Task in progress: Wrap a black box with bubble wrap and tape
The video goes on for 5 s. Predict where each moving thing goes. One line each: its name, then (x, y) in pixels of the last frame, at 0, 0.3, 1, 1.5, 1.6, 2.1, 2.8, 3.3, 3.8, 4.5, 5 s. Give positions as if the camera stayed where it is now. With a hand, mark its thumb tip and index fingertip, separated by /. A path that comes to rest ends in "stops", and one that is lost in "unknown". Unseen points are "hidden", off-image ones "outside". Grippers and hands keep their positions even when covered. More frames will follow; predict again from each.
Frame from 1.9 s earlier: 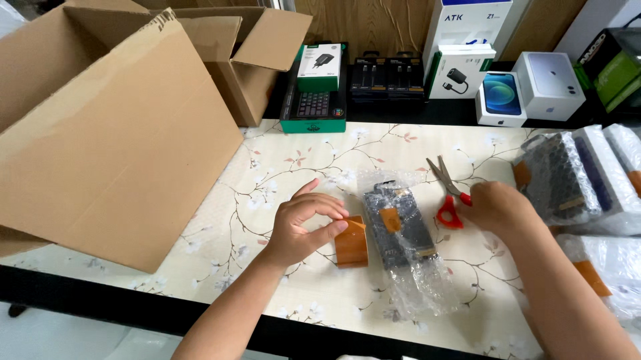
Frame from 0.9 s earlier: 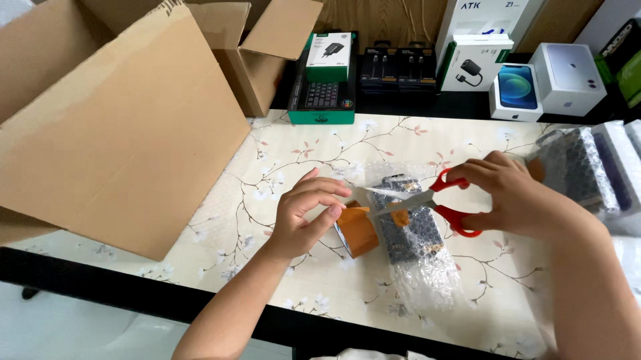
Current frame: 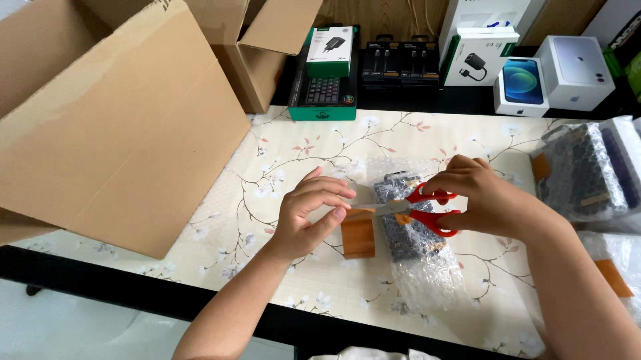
brown packing tape roll: (358, 235) (359, 235) (355, 217) (291, 176) (285, 176) stops
red-handled scissors: (406, 207) (408, 208) (408, 195) (483, 172) (481, 176) (469, 178) stops
black box in bubble wrap: (411, 222) (411, 222) (411, 222) (411, 222) (411, 222) (411, 222) (411, 218) (407, 223) (404, 240) (403, 279) (404, 279)
short strip of brown tape: hidden hidden (329, 152) (293, 119) (291, 121) (310, 121) (352, 129) (369, 128) (379, 149) (404, 201) (417, 239)
left hand: (345, 208)/(348, 214) (345, 205)/(349, 210) (350, 207)/(326, 160) (304, 189)/(287, 135) (298, 185)/(285, 136) (340, 181)/(304, 131) (387, 168)/(347, 139) (388, 173)/(359, 138) (388, 202)/(368, 155) (390, 254)/(389, 206) (392, 269)/(395, 238)
right hand: (440, 225)/(423, 197) (439, 219)/(428, 200) (435, 226)/(425, 177) (477, 187)/(513, 198) (478, 194)/(510, 202) (456, 183)/(472, 169) (403, 165)/(419, 160) (398, 191)/(398, 176) (406, 204)/(400, 185) (428, 250)/(415, 247) (427, 253)/(426, 238)

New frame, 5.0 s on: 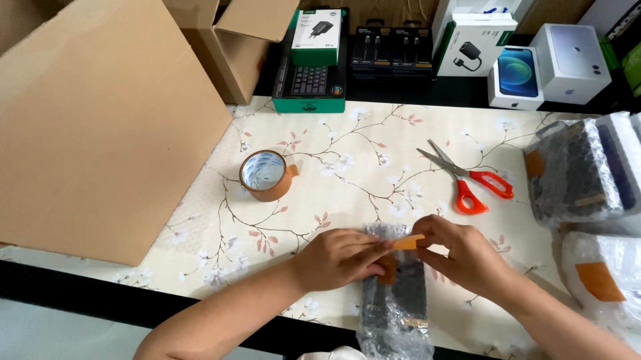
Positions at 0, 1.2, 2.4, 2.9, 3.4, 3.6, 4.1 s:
black box in bubble wrap: (395, 285) (393, 288) (398, 284) (398, 282) (393, 290) (403, 254) (386, 230)
short strip of brown tape: (408, 242) (424, 259) (405, 193) (413, 206) (426, 201) (419, 172) (429, 147)
left hand: (382, 273)/(385, 245) (382, 257)/(403, 254) (399, 255)/(392, 194) (392, 242)/(387, 203) (382, 287)/(373, 217) (388, 238)/(390, 198) (383, 211)/(396, 155)
right hand: (418, 255)/(417, 239) (425, 270)/(422, 247) (419, 259)/(416, 193) (406, 248)/(417, 212) (402, 264)/(425, 212) (405, 235)/(423, 181) (412, 218)/(431, 158)

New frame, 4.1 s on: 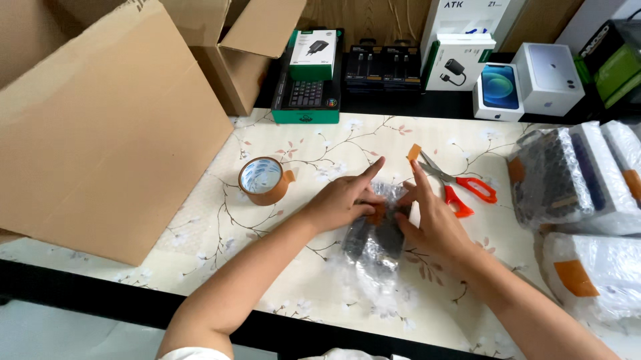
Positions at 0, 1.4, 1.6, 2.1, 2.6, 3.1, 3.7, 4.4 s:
black box in bubble wrap: (377, 232) (349, 222) (344, 219) (347, 222) (348, 222) (342, 222) stops
short strip of brown tape: (414, 152) (392, 161) (382, 178) (405, 163) (394, 172) (399, 172) (389, 180) (402, 156)
left hand: (373, 213)/(384, 159) (371, 235)/(365, 162) (375, 235)/(366, 159) (373, 223)/(361, 155) (379, 243)/(375, 168) (376, 231)/(363, 165) (374, 230)/(366, 167) (371, 229)/(365, 168)
right hand: (400, 220)/(416, 162) (381, 229)/(396, 166) (392, 211)/(390, 181) (377, 229)/(404, 168) (385, 235)/(393, 178) (397, 226)/(400, 174) (396, 221)/(395, 182) (377, 224)/(402, 160)

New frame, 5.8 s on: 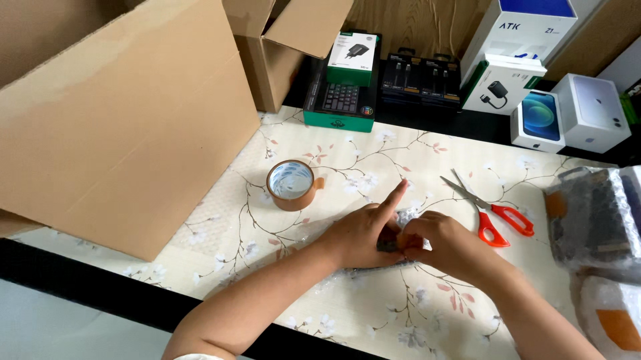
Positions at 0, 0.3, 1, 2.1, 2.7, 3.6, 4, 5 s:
left hand: (401, 260)/(407, 184) (402, 259)/(405, 182) (402, 262)/(399, 177) (402, 261)/(397, 174) (402, 259)/(394, 173) (394, 230)/(396, 176) (399, 228)/(397, 173) (369, 215)/(380, 167)
right hand: (404, 256)/(404, 244) (400, 254)/(404, 241) (402, 241)/(402, 232) (404, 234)/(403, 231) (399, 229)/(395, 230) (405, 260)/(405, 241) (394, 246)/(393, 241) (374, 280)/(377, 234)

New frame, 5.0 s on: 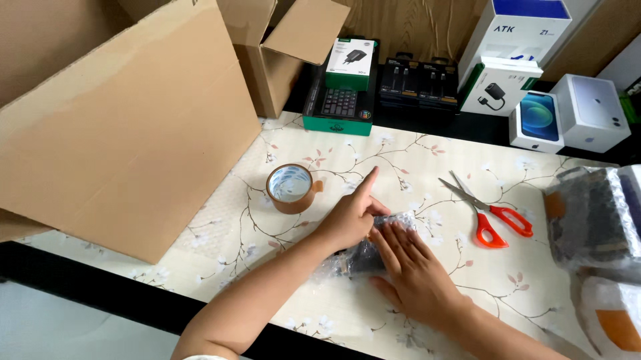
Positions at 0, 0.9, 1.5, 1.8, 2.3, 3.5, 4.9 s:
black box in bubble wrap: (371, 248) (405, 276) (408, 219) (424, 234) (407, 253) (441, 258) (447, 246)
short strip of brown tape: hidden (412, 287) (406, 249) (419, 267) (406, 283) (432, 286) (435, 271)
left hand: (367, 215)/(377, 168) (364, 284)/(416, 202) (403, 220)/(379, 178) (415, 240)/(381, 178) (395, 208)/(368, 174) (435, 210)/(429, 167) (430, 205)/(404, 156)
right hand: (372, 278)/(374, 233) (412, 256)/(405, 220) (411, 241)/(416, 201) (405, 245)/(414, 222) (395, 264)/(396, 237) (448, 217)/(458, 198) (502, 216)/(460, 210)

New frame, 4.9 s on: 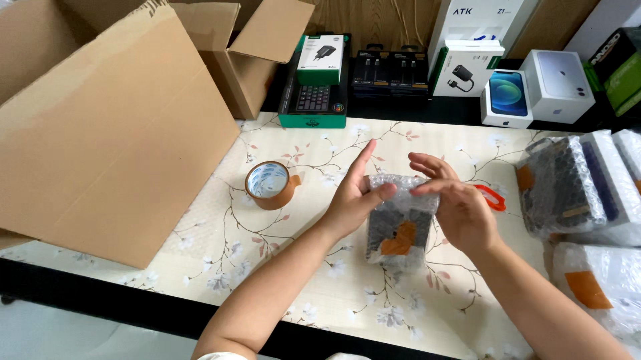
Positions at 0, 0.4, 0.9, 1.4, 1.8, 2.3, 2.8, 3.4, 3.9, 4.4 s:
brown packing tape roll: (269, 185) (269, 185) (267, 183) (333, 188) (390, 221) (393, 219) (390, 214) (389, 216) (392, 218) (392, 220)
red-handled scissors: (462, 187) (462, 187) (462, 187) (462, 187) (462, 187) (462, 187) (456, 186) (477, 196) (446, 197) (440, 198)
black box in bubble wrap: (401, 222) (401, 220) (395, 240) stops
left hand: (391, 187)/(369, 143) (390, 189)/(366, 144) (310, 185)/(305, 156) (342, 169)/(344, 165) (396, 177)/(392, 172) (395, 180)/(393, 175) (394, 194)/(392, 179) (393, 199)/(386, 184) (395, 206)/(389, 187) (398, 211)/(394, 189)
right hand: (456, 190)/(417, 188) (409, 203)/(412, 169) (401, 206)/(400, 192) (396, 202)/(402, 174) (415, 196)/(415, 185) (411, 196)/(406, 188) (470, 209)/(486, 202) (508, 232)/(506, 187) (479, 226)/(470, 192) (477, 215)/(462, 199)

